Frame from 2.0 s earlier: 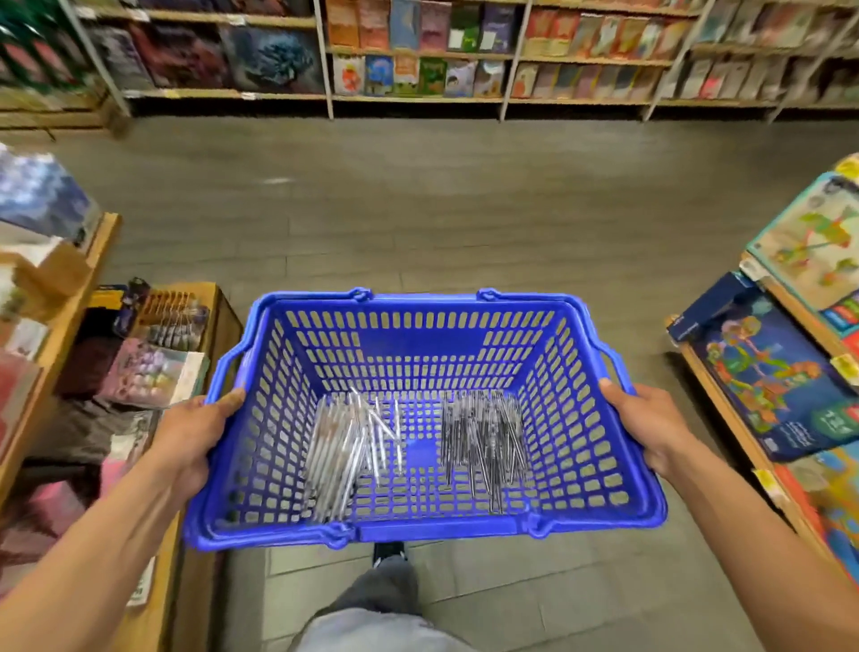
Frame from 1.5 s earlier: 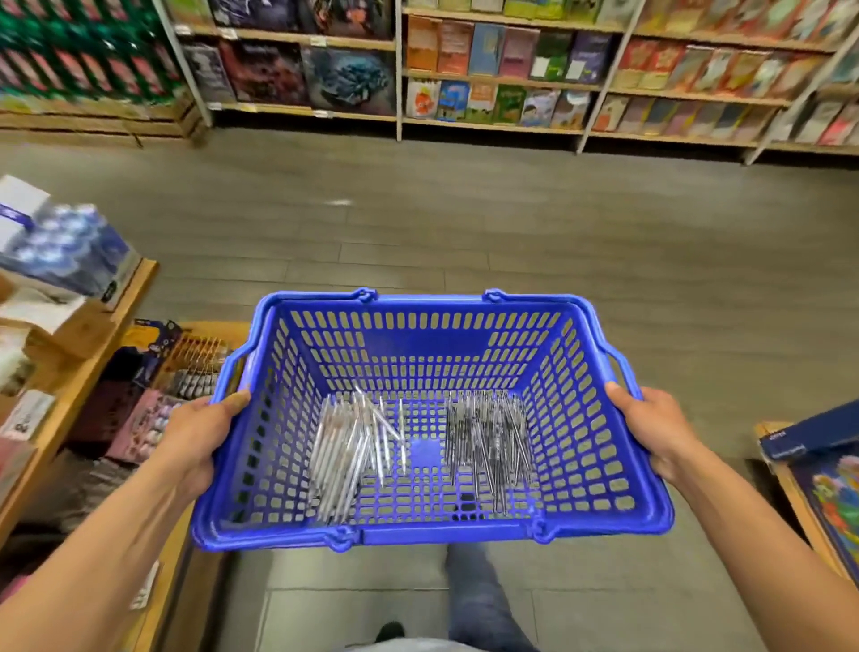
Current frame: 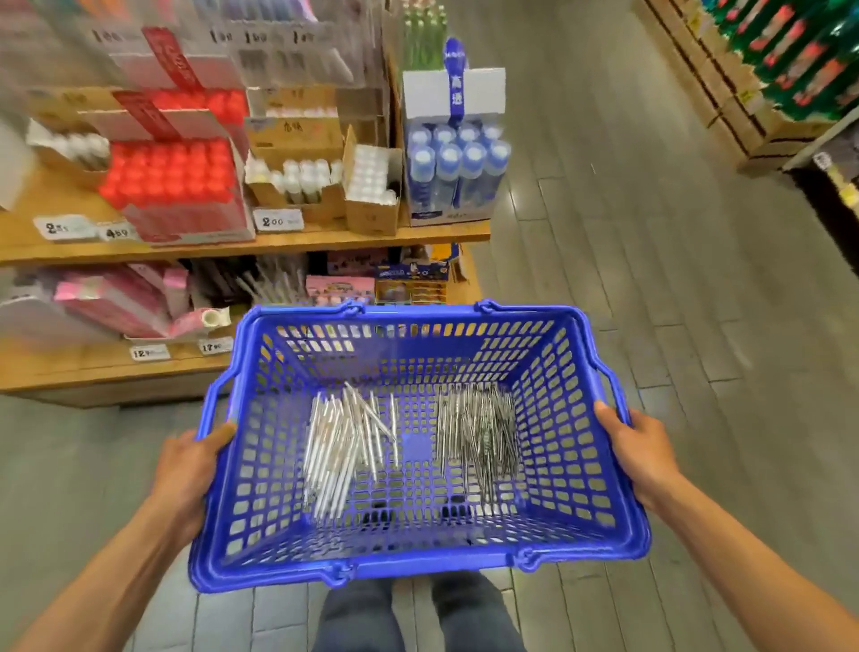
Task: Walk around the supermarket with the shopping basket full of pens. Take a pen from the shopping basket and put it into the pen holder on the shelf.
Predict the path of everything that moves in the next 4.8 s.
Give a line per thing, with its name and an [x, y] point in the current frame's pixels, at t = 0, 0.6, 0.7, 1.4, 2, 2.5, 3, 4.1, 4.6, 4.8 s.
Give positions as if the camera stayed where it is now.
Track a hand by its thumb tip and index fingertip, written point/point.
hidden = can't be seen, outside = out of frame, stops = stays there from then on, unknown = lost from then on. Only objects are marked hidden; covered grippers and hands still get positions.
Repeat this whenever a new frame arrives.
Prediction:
blue plastic shopping basket: [420, 444] [378, 436] [372, 436] [362, 435] [367, 427] [367, 425] [370, 427] stops
left hand: [238, 425]/[245, 437] [238, 451]/[243, 453] [244, 452]/[249, 455] [271, 448]/[272, 451] [282, 442]/[283, 444] [283, 434]/[284, 437] [284, 433]/[281, 432] [346, 410]/[348, 410] [355, 414]/[359, 412] [358, 412]/[360, 411]
right hand: [593, 403]/[590, 418] [507, 389]/[509, 400] [496, 394]/[499, 405] [450, 411]/[453, 417] [446, 405]/[451, 412] [445, 404]/[451, 409] [445, 404]/[450, 408] [398, 414]/[403, 417] [395, 419]/[399, 425] [367, 418]/[370, 421]

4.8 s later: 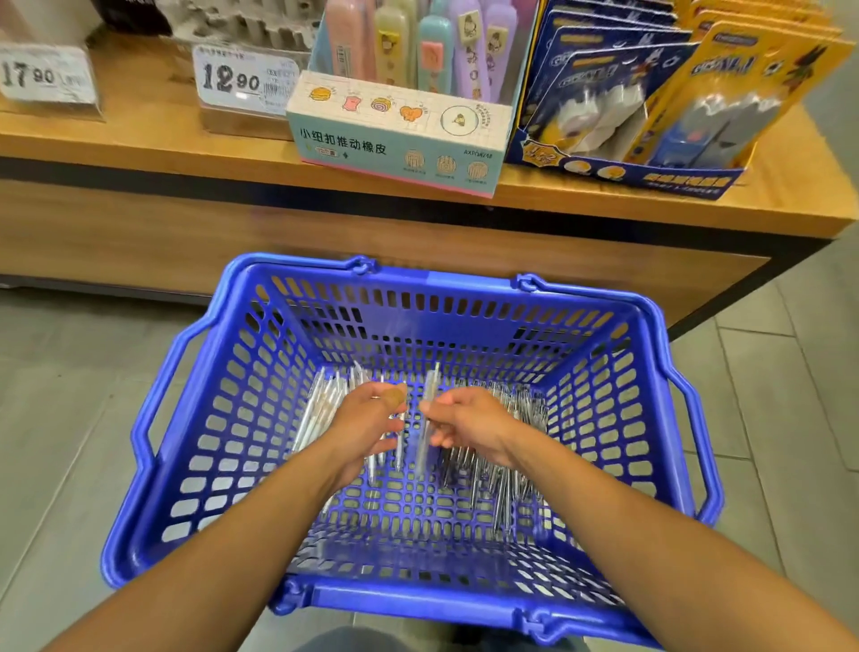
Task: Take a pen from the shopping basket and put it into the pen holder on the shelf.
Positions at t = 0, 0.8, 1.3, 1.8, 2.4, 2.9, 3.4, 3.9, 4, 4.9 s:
bunch of clear black-ink pens: [428, 418] [386, 391] [379, 402] [381, 411] [375, 410] [375, 413] [372, 415] stops
left hand: [401, 388]/[405, 389] [384, 380]/[397, 381] [386, 388]/[388, 385] [390, 385]/[391, 392] [391, 383]/[377, 383] [407, 373]/[383, 381] [392, 381]/[390, 389] [399, 378]/[391, 385] [401, 372]/[378, 381] [393, 382]/[388, 386]
right hand: [419, 408]/[424, 417] [459, 424]/[467, 410] [412, 418]/[418, 431] [379, 416]/[388, 419] [465, 448]/[463, 440] [376, 413]/[383, 413] [469, 431]/[478, 438] [416, 425]/[426, 437] [399, 422]/[408, 428] [476, 458]/[489, 416]

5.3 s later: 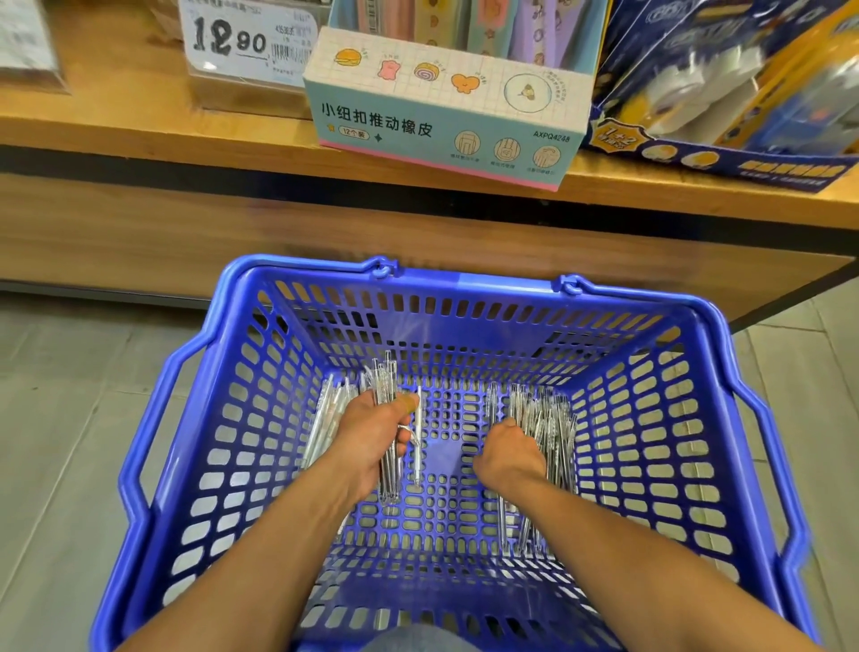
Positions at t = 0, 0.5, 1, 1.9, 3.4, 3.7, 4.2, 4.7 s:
left hand: [415, 397]/[409, 400] [417, 396]/[408, 400] [414, 404]/[408, 403] [432, 392]/[411, 401] [421, 410]/[406, 408] [424, 422]/[401, 412] [427, 409]/[397, 404] [421, 407]/[401, 404]
right hand: [486, 455]/[512, 424] [462, 445]/[468, 463] [400, 436]/[401, 457] [415, 421]/[422, 409] [414, 429]/[419, 425] [497, 434]/[504, 423] [438, 427]/[445, 424] [435, 411]/[440, 418]

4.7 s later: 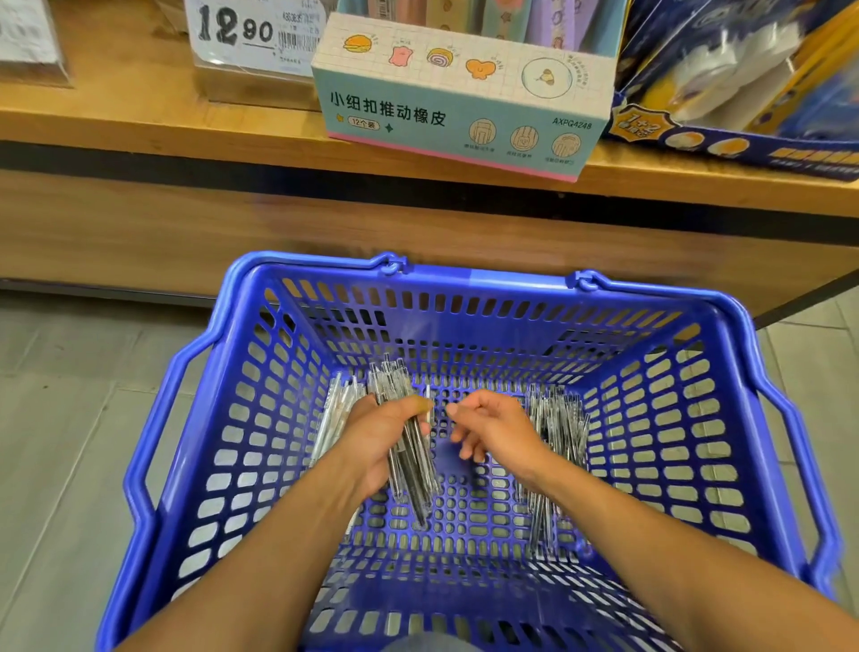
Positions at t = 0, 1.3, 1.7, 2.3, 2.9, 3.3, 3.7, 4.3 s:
left hand: [432, 408]/[411, 405] [451, 404]/[410, 402] [441, 408]/[424, 405] [444, 414]/[426, 411] [453, 415]/[412, 404] [464, 410]/[406, 388] [461, 411]/[398, 378] [433, 409]/[393, 402]
right hand: [445, 412]/[451, 419] [415, 430]/[423, 421] [521, 438]/[532, 431] [529, 439]/[539, 448] [481, 406]/[479, 418] [436, 401]/[437, 401] [517, 400]/[529, 408] [517, 417]/[521, 412]

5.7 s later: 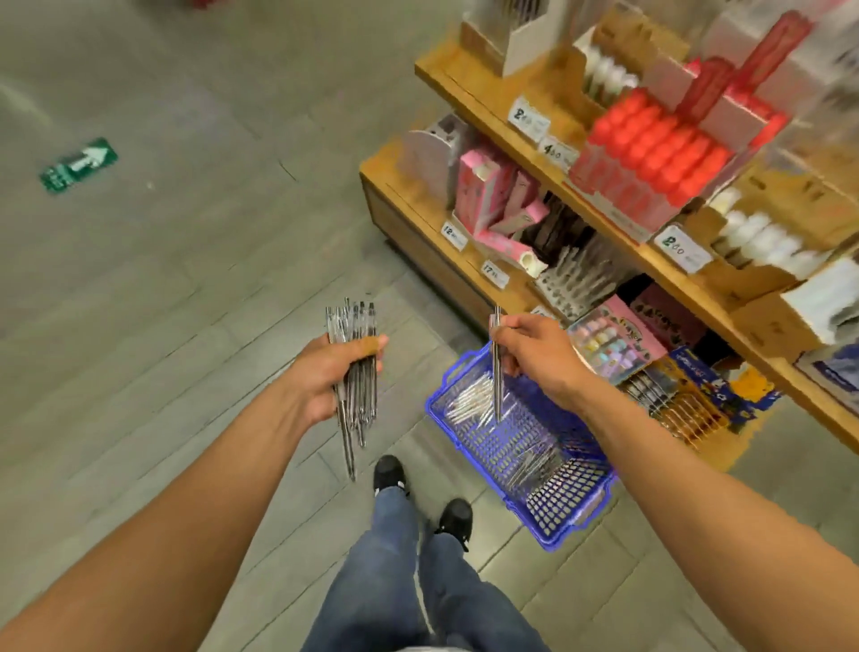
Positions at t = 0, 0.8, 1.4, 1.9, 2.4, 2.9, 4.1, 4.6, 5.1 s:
bunch of clear black-ink pens: [353, 375] [214, 140] outside outside outside outside outside outside outside
clear black-ink pen: [497, 363] [347, 142] [444, 4] outside outside outside hidden hidden hidden
left hand: [387, 345]/[382, 349] [250, 115]/[245, 114] outside outside outside outside outside outside outside
right hand: [494, 333]/[495, 339] [348, 108]/[345, 111] outside outside outside outside outside outside outside

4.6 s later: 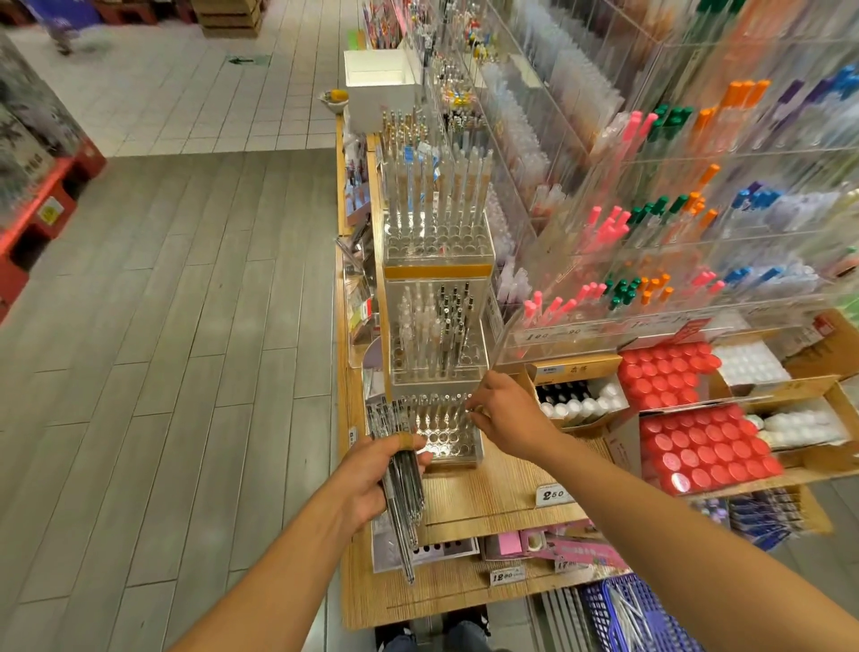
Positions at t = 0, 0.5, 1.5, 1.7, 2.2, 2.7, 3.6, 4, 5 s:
bunch of clear black-ink pens: [400, 473] [410, 480] [401, 486] [401, 487] [398, 486] [412, 488] [398, 483] [400, 484] [408, 484]
clear black-ink pen: hidden [432, 455] [469, 401] [465, 411] [460, 418] hidden hidden hidden hidden
clear black-ink pen: hidden hidden hidden hidden hidden [425, 458] [449, 424] [456, 411] hidden
right hand: [468, 411]/[465, 403] [428, 415]/[428, 422] [469, 375]/[480, 380] [461, 393]/[472, 397] [455, 403]/[460, 401] [420, 417]/[419, 426] [466, 382]/[462, 378] [461, 394]/[454, 387] [424, 413]/[427, 411]

